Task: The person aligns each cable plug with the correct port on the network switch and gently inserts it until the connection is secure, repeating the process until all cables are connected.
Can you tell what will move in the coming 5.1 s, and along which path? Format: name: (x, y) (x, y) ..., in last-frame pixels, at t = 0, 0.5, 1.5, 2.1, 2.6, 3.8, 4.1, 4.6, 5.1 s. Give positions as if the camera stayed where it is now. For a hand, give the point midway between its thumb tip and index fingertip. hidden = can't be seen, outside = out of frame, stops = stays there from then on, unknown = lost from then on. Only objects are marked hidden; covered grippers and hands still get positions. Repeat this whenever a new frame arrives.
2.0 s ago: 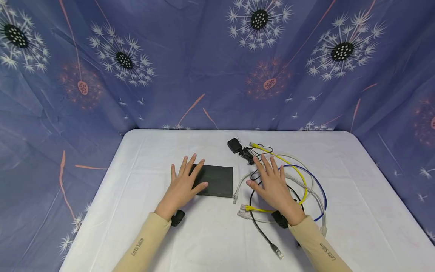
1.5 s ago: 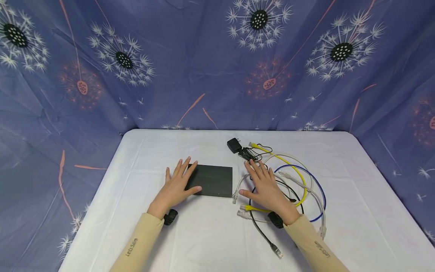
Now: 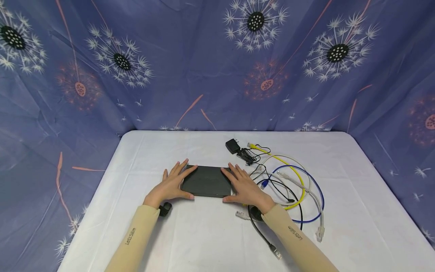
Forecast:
dark gray network switch: (207, 181) (207, 182) (209, 176) (209, 172) (209, 170) (207, 162) (208, 163) (205, 164) (203, 166)
right hand: (227, 185) (226, 185) (228, 183) (228, 183) (227, 183) (219, 180) (217, 180) (215, 186) (218, 186)

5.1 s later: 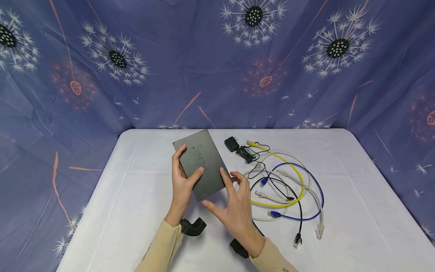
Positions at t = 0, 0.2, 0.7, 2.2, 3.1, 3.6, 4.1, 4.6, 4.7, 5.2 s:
dark gray network switch: (201, 165) (200, 165) (203, 169) (198, 176) (195, 177) (195, 180) (195, 182) stops
left hand: (197, 157) (196, 157) (198, 159) (193, 166) (190, 167) (191, 169) (191, 171) (193, 173) stops
right hand: (216, 185) (217, 185) (222, 187) (289, 185) (289, 196) (289, 199) (291, 192) (291, 185) (291, 184) (291, 179)

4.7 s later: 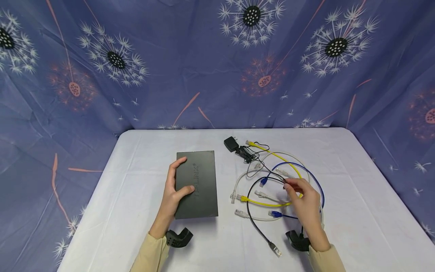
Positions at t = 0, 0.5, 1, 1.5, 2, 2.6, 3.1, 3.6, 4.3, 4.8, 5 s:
dark gray network switch: (196, 184) (197, 184) (202, 187) (206, 191) (209, 193) (212, 194) (213, 196) (214, 197) (216, 199) stops
left hand: (192, 173) (194, 174) (199, 176) (203, 178) (206, 179) (209, 180) (210, 180) (213, 182) (219, 184) stops
right hand: (291, 183) (290, 178) (284, 171) (274, 167) (260, 164) (256, 163) (255, 162) (255, 163) stops

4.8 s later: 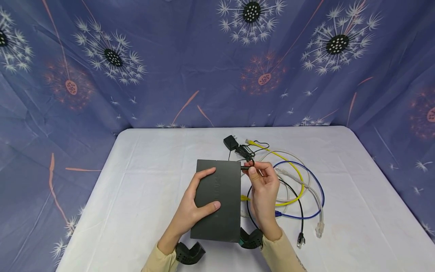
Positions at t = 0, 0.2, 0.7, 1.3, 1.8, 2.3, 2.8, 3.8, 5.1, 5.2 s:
dark gray network switch: (217, 200) (217, 200) (215, 197) (212, 195) stops
left hand: (221, 186) (220, 185) (218, 183) (215, 182) stops
right hand: (254, 167) (254, 166) (252, 164) (259, 165) (264, 175) (262, 184) (256, 191) (251, 198) (255, 187) (255, 186)

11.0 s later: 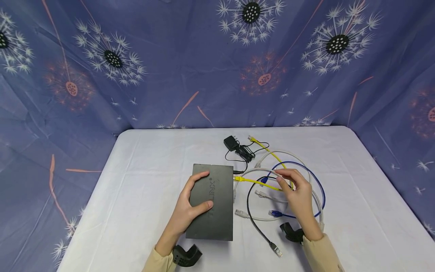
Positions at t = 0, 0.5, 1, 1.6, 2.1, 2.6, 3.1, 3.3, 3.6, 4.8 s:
light gray ethernet cable: (315, 194) (315, 194) (316, 197) (317, 198) (317, 199) (320, 202) (290, 172) (289, 171) (301, 177) (320, 209)
right hand: (281, 176) (283, 175) (288, 173) (290, 174) (292, 175) (294, 176) (295, 172) (294, 170) (296, 169) (275, 180)

